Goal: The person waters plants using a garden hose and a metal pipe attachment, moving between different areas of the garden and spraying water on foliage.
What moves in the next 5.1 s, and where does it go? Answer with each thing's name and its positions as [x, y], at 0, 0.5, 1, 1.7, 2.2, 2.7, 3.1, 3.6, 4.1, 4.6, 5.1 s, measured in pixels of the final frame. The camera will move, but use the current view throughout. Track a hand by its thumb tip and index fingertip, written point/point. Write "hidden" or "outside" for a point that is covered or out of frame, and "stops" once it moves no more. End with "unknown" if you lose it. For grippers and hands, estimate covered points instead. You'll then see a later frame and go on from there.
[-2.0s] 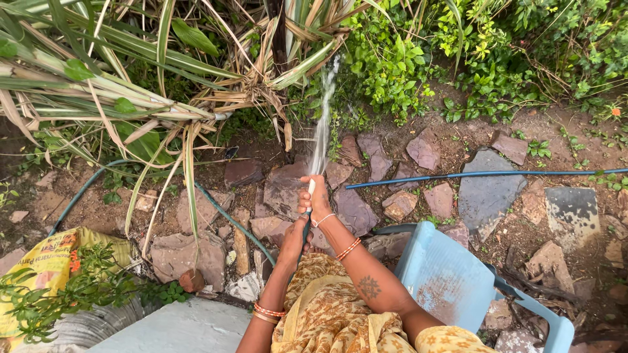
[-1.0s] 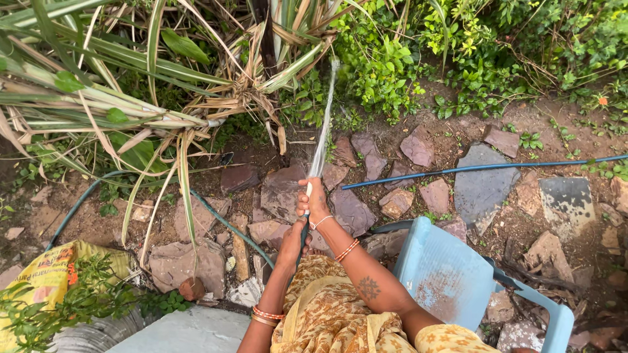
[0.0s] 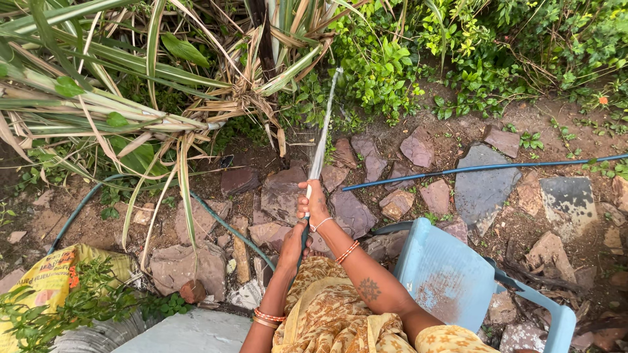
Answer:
left hand: [302, 223]/[309, 235] [301, 224]/[309, 235] [303, 224]/[309, 237] [303, 224]/[308, 237] [302, 224]/[308, 237] [301, 224]/[308, 236] [301, 225]/[309, 236] [300, 225]/[306, 237] [300, 226]/[307, 237] [296, 221]/[304, 233] [289, 224]/[299, 234]

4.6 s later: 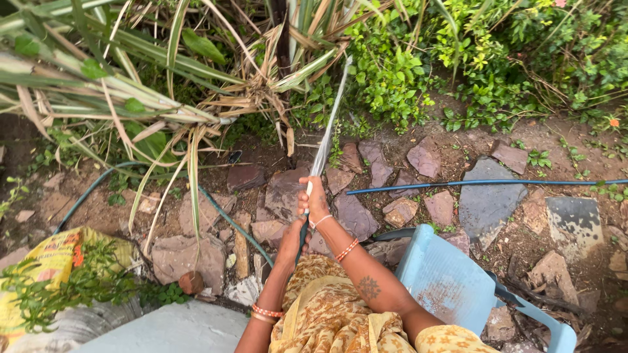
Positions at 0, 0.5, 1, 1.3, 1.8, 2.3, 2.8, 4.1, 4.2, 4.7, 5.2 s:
green garden hose with pipe nozzle: [304, 228] [299, 231] [229, 237] [219, 251] [183, 218] [163, 250] [160, 247] [162, 230] [163, 225] [160, 220] [148, 214]
left hand: [302, 219]/[308, 231] [294, 221]/[304, 232] [223, 238]/[238, 242] [169, 241]/[175, 239] [193, 249]/[200, 238] [183, 276]/[205, 265] [166, 252]/[180, 252] [164, 222]/[175, 216] [168, 218]/[175, 213] [162, 211]/[171, 207] [156, 203]/[168, 199]
right hand: [311, 178]/[301, 182] [305, 177]/[296, 180] [210, 189]/[204, 191] [196, 177]/[192, 179] [136, 137]/[140, 144] [112, 238]/[123, 244] [123, 262]/[136, 264] [127, 256]/[141, 258] [129, 249]/[144, 250] [130, 250]/[146, 251] [119, 241]/[132, 242]

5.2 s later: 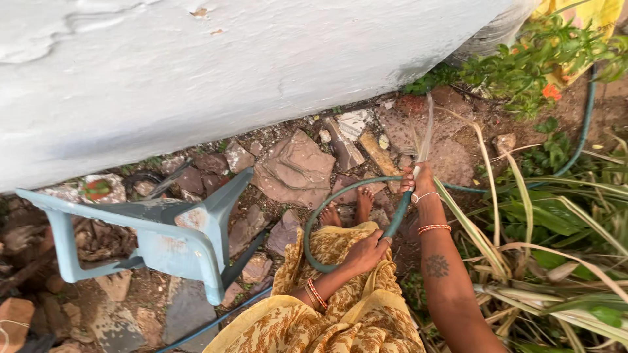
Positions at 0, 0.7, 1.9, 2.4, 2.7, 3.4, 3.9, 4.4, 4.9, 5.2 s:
green garden hose with pipe nozzle: [399, 213] [388, 217] [387, 211] [358, 234] [356, 258] [384, 284] [374, 280] [292, 277] [259, 270] [248, 268]
left hand: [387, 240]/[383, 244] [379, 244]/[376, 247] [380, 239]/[378, 241] [359, 264]/[358, 263] [354, 292]/[353, 289] [383, 324]/[381, 319] [370, 318]/[371, 315] [298, 309]/[304, 308] [269, 298]/[275, 287] [264, 290]/[265, 272]
right hand: [419, 163]/[406, 169] [402, 167]/[393, 173] [398, 163]/[390, 168] [352, 184]/[350, 192] [353, 204]/[352, 214] [377, 227]/[378, 239] [368, 224]/[369, 234] [259, 229]/[260, 241] [218, 236]/[226, 245] [199, 245]/[207, 249]

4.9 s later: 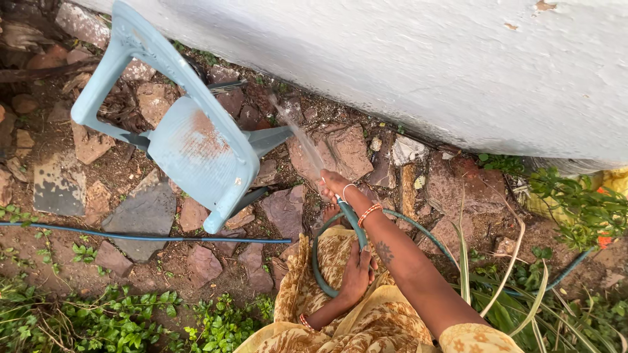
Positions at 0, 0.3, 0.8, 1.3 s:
green garden hose with pipe nozzle: [353, 221] [347, 213] [350, 200] [338, 183]
left hand: [367, 248]/[368, 242] [366, 238]/[362, 224] [377, 223]/[365, 210] [364, 204]/[358, 195]
right hand: [320, 173]/[320, 185] [306, 172]/[306, 180] [307, 162]/[308, 170] [296, 149]/[299, 154]

